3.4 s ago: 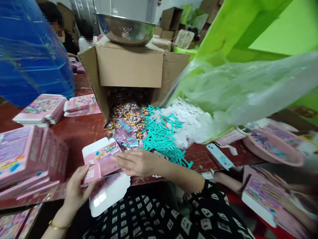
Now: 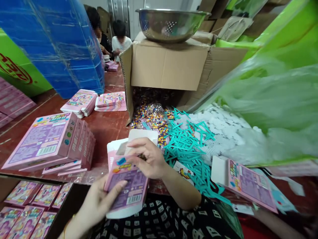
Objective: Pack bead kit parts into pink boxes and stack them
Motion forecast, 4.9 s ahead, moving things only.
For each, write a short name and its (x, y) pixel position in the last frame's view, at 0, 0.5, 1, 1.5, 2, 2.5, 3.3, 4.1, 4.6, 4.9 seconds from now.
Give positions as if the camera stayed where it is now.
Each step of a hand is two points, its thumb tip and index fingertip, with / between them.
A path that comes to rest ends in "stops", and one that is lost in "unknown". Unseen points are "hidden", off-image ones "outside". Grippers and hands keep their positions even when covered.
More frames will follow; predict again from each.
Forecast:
flat pink box with open flaps: (128, 183) (123, 164) (124, 162) (127, 183) (125, 196) (124, 199) (123, 198) (112, 162) (108, 149) (108, 152)
pink bead kit box: (246, 183) (246, 183) (246, 183) (246, 183) (246, 183) (246, 183) (246, 183) (246, 183) (246, 183) (237, 179)
left hand: (121, 183)/(121, 173) (116, 155)/(108, 151) (118, 155)/(101, 143) (124, 164)/(109, 148) (121, 172)/(116, 168) (121, 174)/(116, 174) (123, 178)/(116, 172) (113, 169)/(107, 163) (124, 171)/(118, 153) (127, 171)/(124, 155)
right hand: (126, 162)/(123, 149) (130, 163)/(137, 148) (129, 153)/(143, 134) (131, 168)/(134, 151) (130, 169)/(134, 167) (129, 172)/(128, 170) (130, 182)/(130, 173) (121, 174)/(132, 156) (163, 173)/(163, 166) (230, 166)/(232, 161)

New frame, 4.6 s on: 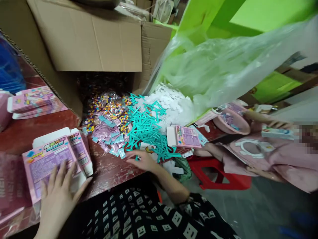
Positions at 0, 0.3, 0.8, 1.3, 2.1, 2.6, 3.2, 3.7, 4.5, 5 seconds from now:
pink bead kit box: (185, 137) (182, 137) (192, 127) (112, 180) (114, 180) (115, 183) stops
bag of colorful beads: hidden hidden hidden hidden (109, 110) (124, 149) (113, 158) (114, 157) (117, 155) (126, 135)
white pattern card: hidden hidden hidden hidden hidden hidden (147, 151) (161, 122) (176, 110) (128, 131)
left hand: (83, 180)/(68, 163) (88, 178)/(78, 162) (124, 185)/(121, 169) (102, 171)/(90, 159) (106, 168)/(98, 153) (128, 155)/(125, 152) (116, 161)/(113, 156) (114, 158)/(112, 155) (118, 155)/(117, 154) (125, 138)/(119, 134)
right hand: (130, 159)/(128, 153) (177, 130)/(178, 126) (195, 119)/(195, 117) (120, 133)/(124, 137) (110, 117)/(110, 111) (132, 139)/(135, 144) (147, 146)/(149, 144) (164, 118)/(163, 120) (178, 108)/(179, 104) (131, 126)/(131, 126)

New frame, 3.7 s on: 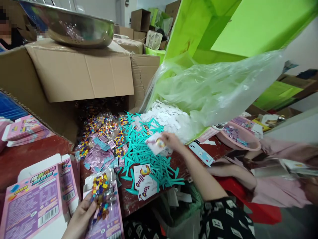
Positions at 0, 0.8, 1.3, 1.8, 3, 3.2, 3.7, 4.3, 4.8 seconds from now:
bag of colorful beads: (101, 192) (105, 189) (116, 163) (97, 169) (92, 180) (87, 182) (72, 184) (82, 187) (83, 185)
white pattern card: (157, 143) (173, 128) (119, 157) (104, 159) (96, 170) (94, 171) (82, 168) (94, 171) (93, 175)
white plastic pegboard: hidden hidden hidden hidden (103, 188) (102, 196) (97, 193) (90, 179) (89, 185)
teal plastic tool: hidden hidden hidden hidden (118, 183) (122, 180) (109, 192) (105, 182) (124, 159)
left hand: (99, 196)/(102, 187) (104, 191)/(106, 187) (114, 168)/(109, 162) (105, 170)/(104, 170) (100, 185)/(96, 179) (94, 186)/(94, 182) (84, 179)/(84, 175) (87, 183)/(89, 179) (91, 185)/(91, 184)
right hand: (160, 138)/(159, 140) (175, 125)/(175, 121) (124, 150)/(124, 150) unknown

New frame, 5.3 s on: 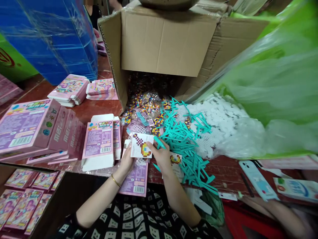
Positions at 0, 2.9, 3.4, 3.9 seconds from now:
pink bead kit box: (135, 177) hidden (137, 180) (129, 184)
white pattern card: (142, 146) (130, 186) hidden hidden
white plastic pegboard: (141, 160) (139, 194) (134, 169) hidden
teal plastic tool: (159, 143) hidden (141, 178) hidden
right hand: (149, 143)/(152, 145) (146, 179)/(141, 177) (135, 184)/(138, 164) (137, 168)/(139, 152)

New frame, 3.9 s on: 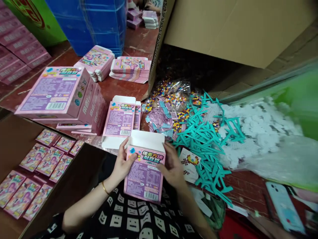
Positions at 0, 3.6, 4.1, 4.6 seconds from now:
stack of pink boxes: (82, 110) (86, 119) (70, 112) (54, 105)
pink bead kit box: (145, 171) (64, 102) (48, 95) (29, 87)
left hand: (136, 152)/(130, 140) (48, 126)/(59, 120) unknown
right hand: (159, 160)/(164, 144) (101, 89)/(97, 94) unknown

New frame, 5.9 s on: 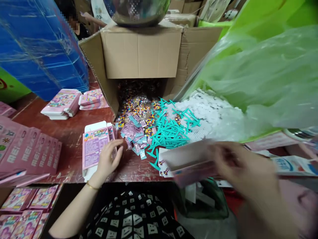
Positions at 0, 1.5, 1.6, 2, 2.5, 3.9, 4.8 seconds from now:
pink bead kit box: (191, 164) (130, 158) stops
bag of colorful beads: hidden (150, 132) (154, 133) (144, 143) (140, 157) (142, 158) (128, 172)
white pattern card: hidden (159, 121) (158, 121) (145, 131) (138, 145) (139, 146) (129, 156)
white plastic pegboard: hidden hidden hidden hidden (197, 114) (141, 137) (131, 147)
teal plastic tool: hidden hidden hidden hidden hidden (173, 106) (125, 159)
left hand: (121, 149)/(123, 144) (159, 115)/(160, 118) (158, 119)/(156, 119) (146, 133)/(146, 130) (142, 151)/(138, 144) (144, 145)/(142, 143) (130, 157)/(133, 154)
right hand: (211, 150)/(207, 148) (165, 118)/(164, 117) unknown

